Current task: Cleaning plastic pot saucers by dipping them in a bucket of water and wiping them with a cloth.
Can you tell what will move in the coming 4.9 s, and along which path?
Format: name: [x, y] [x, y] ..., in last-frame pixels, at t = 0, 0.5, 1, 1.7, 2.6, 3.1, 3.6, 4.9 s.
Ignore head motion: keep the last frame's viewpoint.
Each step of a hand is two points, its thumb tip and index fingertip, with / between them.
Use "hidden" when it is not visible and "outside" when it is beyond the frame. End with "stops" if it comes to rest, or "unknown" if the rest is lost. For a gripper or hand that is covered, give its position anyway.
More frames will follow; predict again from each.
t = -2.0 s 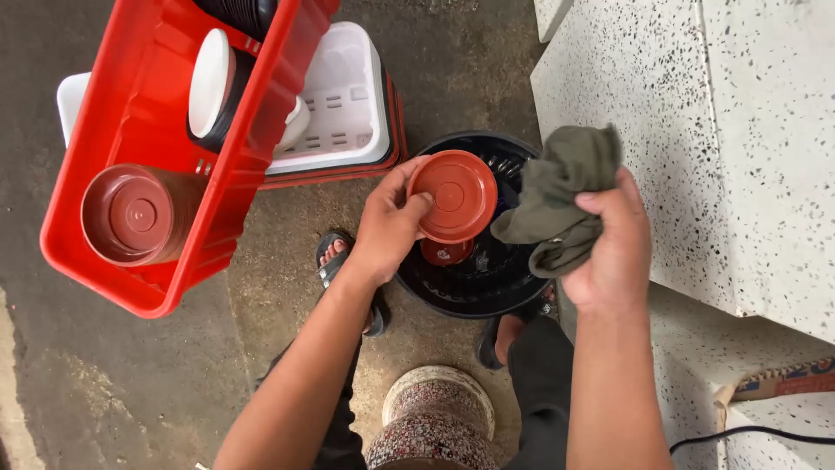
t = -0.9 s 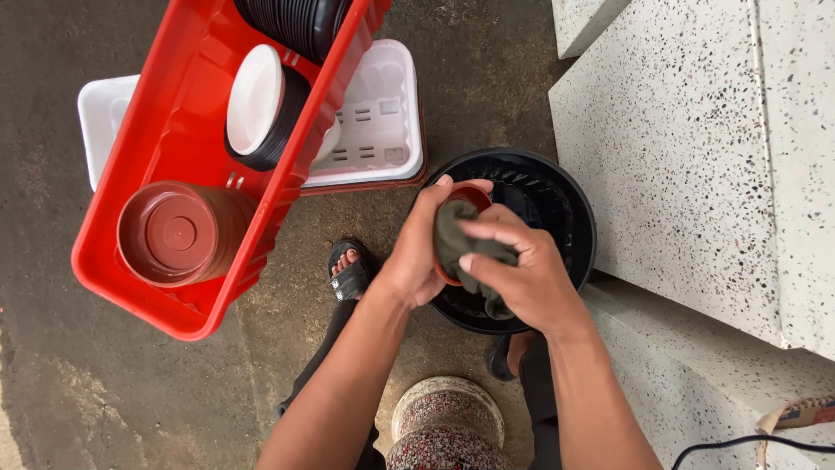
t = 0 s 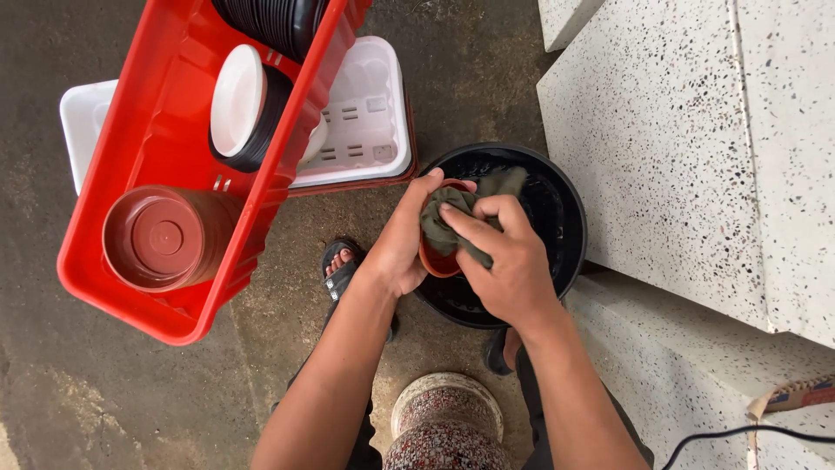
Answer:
olive green cloth: [451, 215] [443, 259] [500, 214] [448, 278] [451, 248] [459, 227] [455, 220] [538, 183]
terracotta plastic saucer: [442, 238] [439, 210] [433, 219] [450, 209] [445, 218] [438, 226] hidden [483, 235]
left hand: [439, 172]/[473, 189] [430, 184]/[455, 164] [419, 165]/[461, 164] [428, 188]/[472, 165] [433, 178]/[466, 173] [439, 170]/[472, 181] [412, 171]/[447, 171] [443, 187]/[482, 185]
right hand: [467, 234]/[442, 205] [460, 255]/[437, 245] [501, 231]/[501, 199] [458, 268]/[438, 240] [471, 242]/[451, 224] [485, 237]/[468, 206] [476, 247]/[453, 208] [540, 204]/[561, 168]

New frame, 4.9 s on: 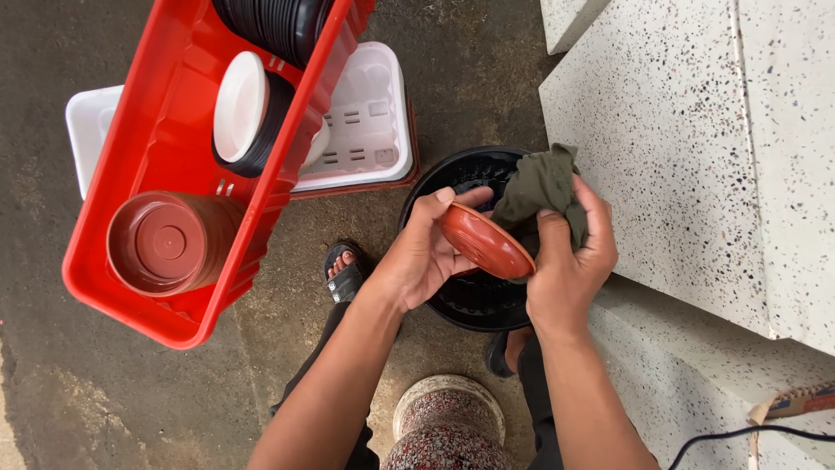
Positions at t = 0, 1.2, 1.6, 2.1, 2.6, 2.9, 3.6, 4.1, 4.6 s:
olive green cloth: [540, 189] [504, 207] [511, 204] [469, 220] [508, 209] [462, 220] [476, 217] [513, 196] [503, 211]
terracotta plastic saucer: [485, 240] [461, 216] [468, 222] [461, 213] [470, 223] [447, 205] [408, 197] [457, 236] [430, 211]
left hand: [445, 192]/[485, 190] [465, 193]/[475, 156] [470, 200]/[482, 175] [449, 165]/[490, 176] [482, 178]/[506, 165] [433, 174]/[463, 180] [361, 166]/[422, 143] [440, 199]/[481, 196] [408, 173]/[450, 163]
right hand: [543, 211]/[563, 174] [481, 212]/[509, 169] [500, 205]/[513, 172] [467, 239]/[463, 206] [509, 207]/[519, 180] [458, 251]/[445, 223] [490, 236]/[465, 222] [510, 214]/[514, 178] [498, 221]/[510, 186]

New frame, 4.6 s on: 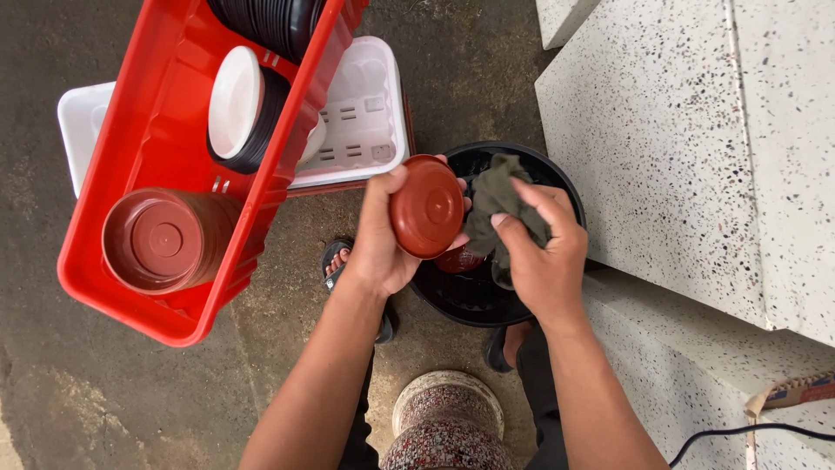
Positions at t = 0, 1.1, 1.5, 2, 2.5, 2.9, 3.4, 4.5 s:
olive green cloth: [500, 206] [466, 218] [456, 228] [503, 212] [461, 254] [457, 280] [455, 296] [537, 205]
terracotta plastic saucer: [427, 206] [427, 214] [419, 208] [424, 211] [408, 209] [398, 203] [392, 203] [406, 205]
left hand: [405, 168]/[446, 158] [401, 173]/[445, 166] [392, 168]/[439, 159] [381, 164]/[458, 161] [371, 170]/[432, 152] [348, 166]/[423, 135] [332, 174]/[411, 145] [355, 169]/[428, 149]
right hand: [494, 216]/[506, 181] [479, 236]/[462, 213] [477, 242]/[449, 229] [503, 226]/[506, 192] [478, 273]/[455, 256] [478, 285]/[445, 261] [454, 268]/[432, 254] [566, 189]/[566, 180]

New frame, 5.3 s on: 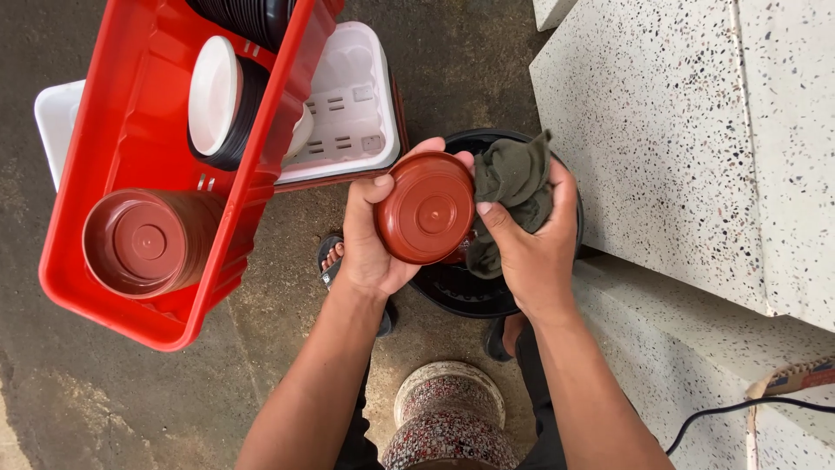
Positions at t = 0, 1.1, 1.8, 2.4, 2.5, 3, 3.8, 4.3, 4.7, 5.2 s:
olive green cloth: [511, 189] [497, 203] [507, 194] [451, 222] [458, 217] [520, 190] [492, 196] [479, 205] [434, 232] [453, 235]
terracotta plastic saucer: [425, 208] [410, 205] [426, 235] [430, 269] [432, 268] [449, 243] [417, 207] [394, 194] [376, 196] [416, 184]
left hand: [387, 178]/[441, 148] [366, 181]/[435, 148] [415, 177]/[467, 185] [432, 203]/[444, 222] [434, 204]/[448, 229] [455, 192]/[487, 196] [379, 181]/[433, 138] [341, 163]/[406, 134] [327, 170]/[364, 141] [422, 183]/[417, 136]
right hand: [481, 200]/[531, 155] [466, 212]/[507, 189] [489, 209]/[542, 176] [450, 236]/[466, 205] [452, 232]/[474, 201] [494, 202]/[536, 169] [462, 203]/[501, 186] [468, 223]/[491, 196] [422, 250]/[439, 224] [448, 240]/[466, 222]

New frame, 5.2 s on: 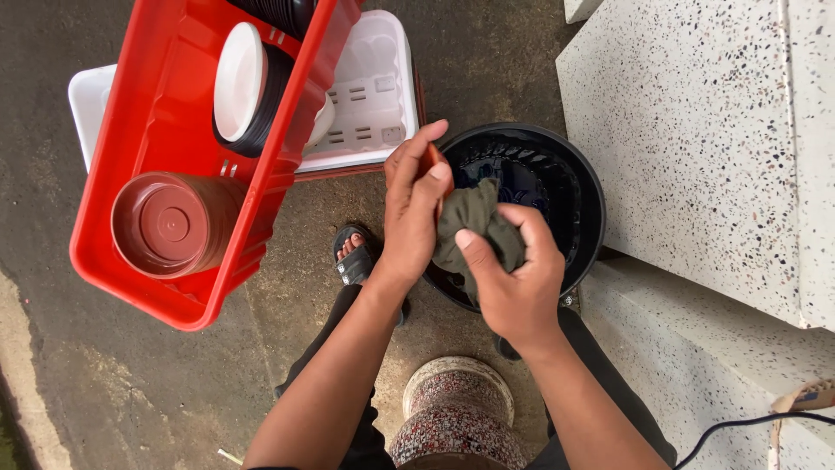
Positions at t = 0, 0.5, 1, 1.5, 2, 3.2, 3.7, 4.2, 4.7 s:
olive green cloth: [472, 228] [557, 204] [606, 192] [605, 198] [675, 180] [683, 191] [669, 190] [671, 190] [620, 197]
terracotta plastic saucer: [437, 176] [494, 218] [132, 225] [156, 226] stops
terracotta plastic saucer: [474, 243] [474, 243] [474, 243] [474, 243] [474, 243] [479, 253] [479, 240] [463, 252] [481, 210]
left hand: [444, 174]/[441, 126] [534, 256]/[516, 165] [197, 213]/[71, 168] [178, 208]/[138, 163] [475, 269]/[471, 248] [461, 256]/[468, 252] [459, 262]/[475, 255] [455, 225]/[442, 228] [461, 211]/[466, 189]
right hand: [468, 234]/[486, 217] [590, 163]/[571, 169] [657, 172]/[628, 161] [661, 176]/[633, 161] [751, 182]/[721, 139] [763, 182]/[716, 151] [749, 179]/[701, 151] [750, 167]/[708, 151] [675, 160]/[651, 159]

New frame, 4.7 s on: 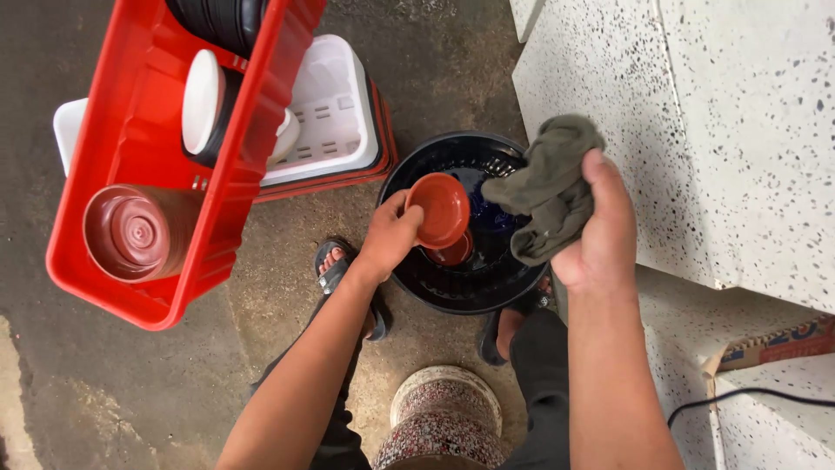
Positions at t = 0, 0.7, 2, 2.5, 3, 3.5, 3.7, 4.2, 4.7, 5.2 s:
olive green cloth: [551, 185] [438, 199] [485, 185] [474, 185] [443, 191] [428, 252] [447, 219] [419, 244] [428, 196] [441, 206]
terracotta plastic saucer: [437, 210] [413, 196] [408, 193] [399, 189] [399, 213] [425, 184] [411, 180] [416, 181] [421, 235] [411, 209]
left hand: [421, 214]/[427, 195] [379, 161]/[426, 145] [378, 150]/[417, 160] [374, 145]/[420, 160] [396, 159]/[420, 146] [407, 164]/[446, 158] [405, 160]/[442, 142] [392, 158]/[427, 148] [413, 180]/[432, 178] [405, 157]/[444, 166]
right hand: [590, 148]/[574, 149] [436, 187]/[453, 181] [500, 181]/[508, 152] [456, 199]/[491, 153] [439, 224]/[432, 186] [433, 230]/[427, 202] [456, 195]/[455, 186] [426, 240]/[403, 221] [436, 197]/[420, 168] [449, 214]/[437, 188]

